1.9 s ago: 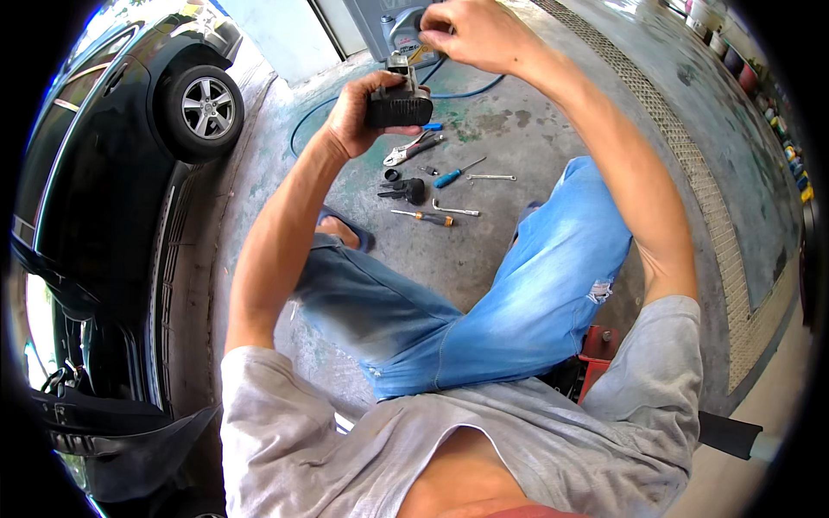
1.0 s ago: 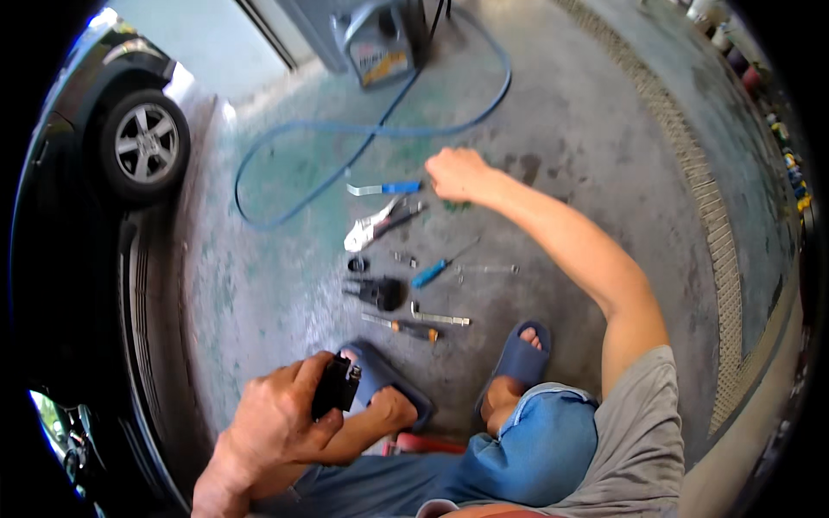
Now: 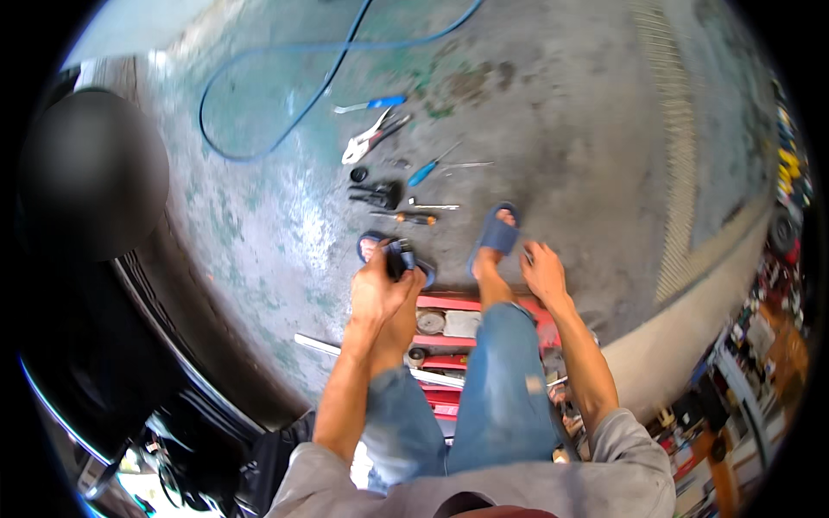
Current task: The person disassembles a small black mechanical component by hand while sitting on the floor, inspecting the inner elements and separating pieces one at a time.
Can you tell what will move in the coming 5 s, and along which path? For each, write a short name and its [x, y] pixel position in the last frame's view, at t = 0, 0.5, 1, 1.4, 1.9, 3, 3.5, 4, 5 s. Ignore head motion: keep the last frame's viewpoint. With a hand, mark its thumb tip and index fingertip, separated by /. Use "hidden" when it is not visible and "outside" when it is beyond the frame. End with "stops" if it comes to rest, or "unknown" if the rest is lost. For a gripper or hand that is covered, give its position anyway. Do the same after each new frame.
small black mechanical component: [399, 259] [526, 253] [682, 247] [766, 246] [790, 342] [779, 372] [768, 385] [764, 390] [752, 401]
left hand: [410, 270]/[388, 247] [375, 246]/[360, 232] [510, 156]/[482, 141] [772, 251]/[764, 233] [790, 353]/[783, 345] [783, 373]/[771, 374] [774, 389]/[766, 389] [766, 391]/[766, 388] [750, 400]/[751, 402]
right hand: [524, 256]/[527, 247] [660, 448]/[659, 442] [675, 384]/[672, 378] [735, 345]/[729, 339] [769, 370]/[764, 362] [774, 381]/[776, 380] [759, 394]/[758, 396] [757, 397]/[755, 400] [750, 404]/[749, 409]

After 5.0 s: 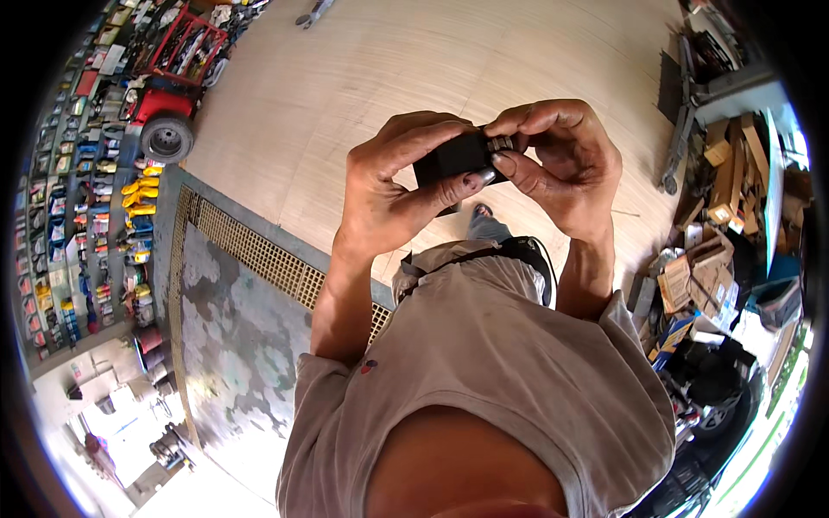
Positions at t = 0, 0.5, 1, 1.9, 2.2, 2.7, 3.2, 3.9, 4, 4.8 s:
small black mechanical component: [461, 161] [423, 27] outside outside outside outside hidden hidden hidden hidden
left hand: [477, 182]/[471, 130] [409, 24]/[411, 9] outside outside outside outside unknown
right hand: [499, 163]/[523, 124] [476, 15]/[477, 8] [541, 87]/[545, 88] outside outside outside unknown

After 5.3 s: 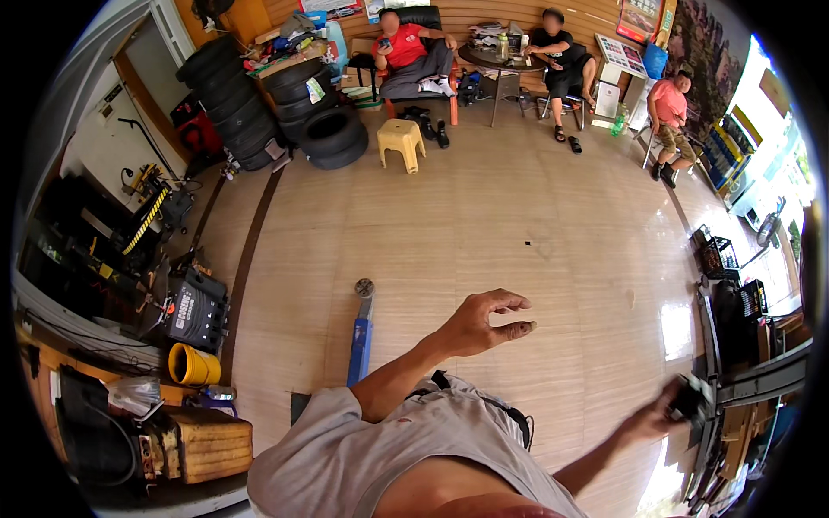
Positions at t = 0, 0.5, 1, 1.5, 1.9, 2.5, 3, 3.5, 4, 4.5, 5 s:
small black mechanical component: [688, 401] [539, 317] [536, 317] [529, 314] [529, 317] [495, 310] [494, 322] [562, 360] [605, 391] [593, 315] [631, 300]
left hand: [529, 330]/[528, 304] [532, 318]/[531, 293] [531, 322]/[534, 297] [538, 342]/[533, 290] [542, 335]/[534, 296] [510, 326]/[501, 293] [500, 333]/[499, 303] [557, 365]/[568, 340] [605, 398]/[612, 374] [609, 325]/[595, 300] [636, 313]/[633, 293]
right hand: [677, 386]/[697, 399] [517, 323]/[554, 300] [516, 324]/[553, 301] [507, 321]/[552, 300] [516, 329]/[553, 305] [497, 337]/[523, 303] [509, 333]/[516, 323] [568, 375]/[571, 373] [619, 399]/[622, 397] [643, 339]/[648, 331] [656, 320]/[655, 316]

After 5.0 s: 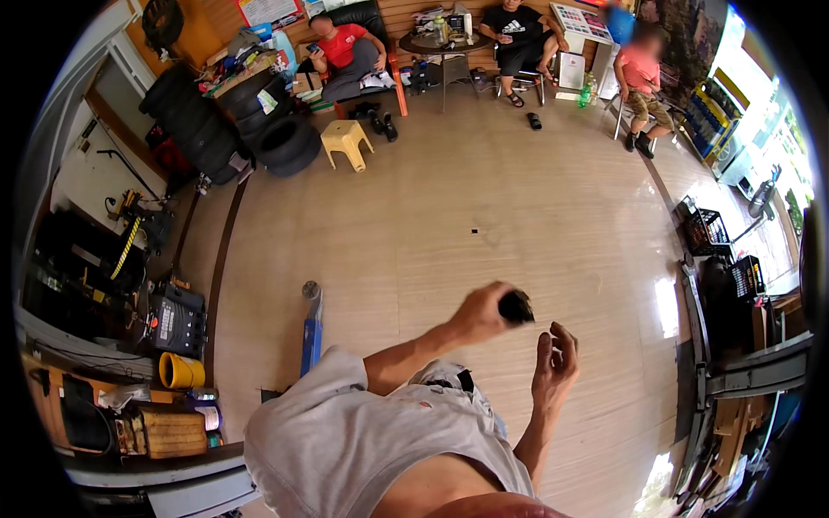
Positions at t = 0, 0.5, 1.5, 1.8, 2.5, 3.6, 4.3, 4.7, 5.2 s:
small black mechanical component: [516, 307] [588, 387] [710, 485] outside hidden hidden hidden hidden hidden
left hand: [522, 324]/[520, 298] [576, 391]/[592, 370] [702, 491]/[719, 481] outside unknown
right hand: [546, 335]/[550, 328] [598, 398]/[598, 395] [704, 505]/[707, 503] outside unknown

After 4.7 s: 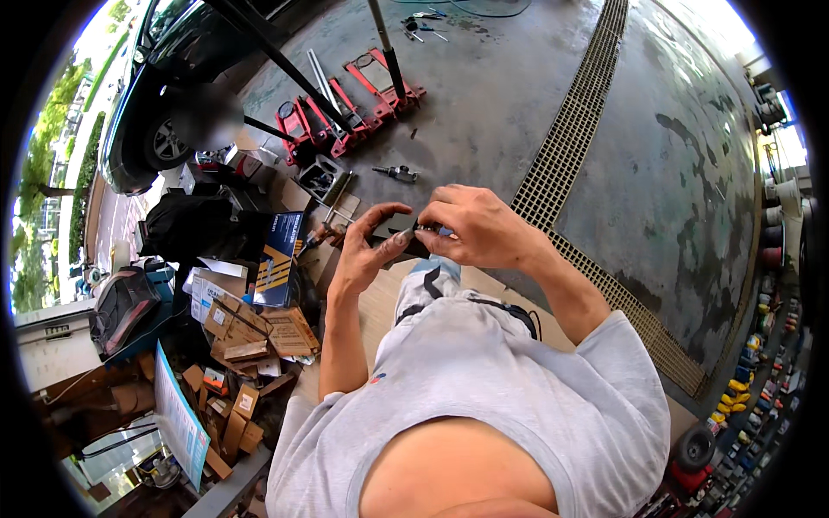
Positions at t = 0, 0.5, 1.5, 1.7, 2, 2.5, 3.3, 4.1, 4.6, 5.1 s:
small black mechanical component: [407, 237] [407, 70] [481, 58] [511, 73] [535, 92] [573, 108] [594, 112] [598, 115] [621, 203] [652, 145]
left hand: [412, 242]/[409, 212] [415, 76]/[400, 74] [464, 52]/[446, 74] [492, 74]/[479, 83] [520, 99]/[508, 112] [564, 129]/[549, 130] [591, 131]/[574, 128] [593, 134]/[583, 142] [646, 222]/[629, 229] [671, 156]/[666, 172]
right hand: [426, 237]/[427, 222] [428, 63]/[427, 59] [474, 39]/[469, 38] [505, 54]/[501, 53] [536, 73]/[529, 73] [566, 86]/[559, 86] [585, 93]/[578, 93] [591, 93]/[583, 95] [635, 93]/[633, 108] [645, 80]/[655, 82]

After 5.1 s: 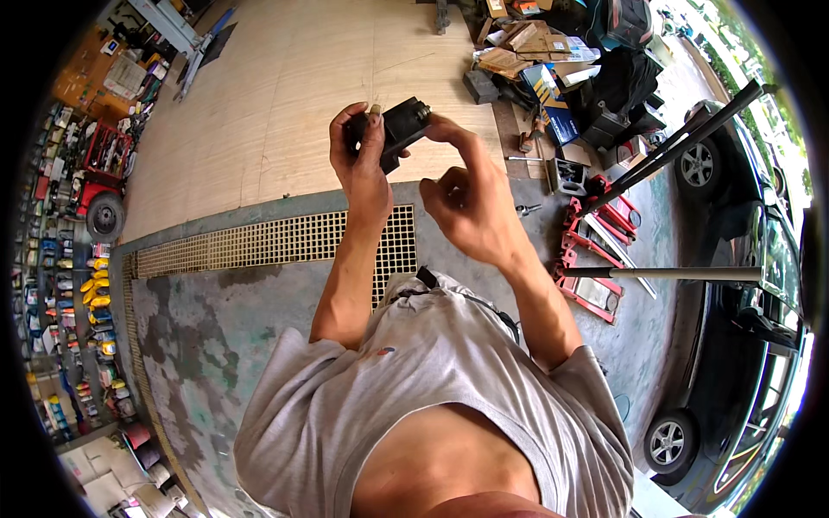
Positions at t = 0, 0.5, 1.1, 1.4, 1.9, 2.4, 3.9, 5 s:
small black mechanical component: [391, 131] [403, 123] [409, 135] [404, 125] [354, 128] [402, 210] [416, 216] [397, 225]
left hand: [370, 120]/[367, 110] [384, 111]/[371, 98] [386, 116]/[381, 103] [389, 107]/[377, 96] [327, 115]/[338, 107] [393, 189]/[394, 188] [408, 195]/[416, 188] [394, 198]/[408, 200]
right hand: [438, 187]/[443, 130] [442, 183]/[457, 137] [451, 195]/[451, 158] [443, 189]/[443, 145] [419, 119]/[410, 93] [620, 146]/[609, 142] [441, 215]/[444, 212] [414, 222]/[418, 215]

